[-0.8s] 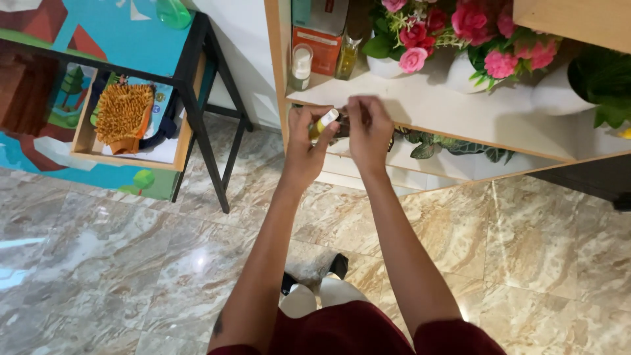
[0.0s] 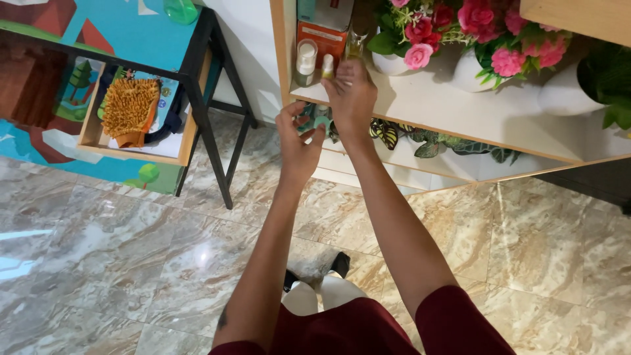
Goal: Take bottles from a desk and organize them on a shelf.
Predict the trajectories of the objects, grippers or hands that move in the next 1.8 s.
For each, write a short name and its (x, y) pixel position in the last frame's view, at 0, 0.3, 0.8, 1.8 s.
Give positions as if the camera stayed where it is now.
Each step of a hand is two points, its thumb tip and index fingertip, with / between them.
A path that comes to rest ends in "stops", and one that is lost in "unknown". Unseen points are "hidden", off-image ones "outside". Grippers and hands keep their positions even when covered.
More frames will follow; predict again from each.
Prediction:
small yellow bottle with white cap: (328, 67) (333, 72) (344, 75) (332, 69)
left hand: (324, 129)/(304, 105) (333, 116)/(325, 92) (343, 111)/(329, 75) (321, 96)/(315, 71)
right hand: (324, 80)/(339, 64) (342, 79)/(362, 65) (353, 70)/(359, 51) (324, 76)/(334, 75)

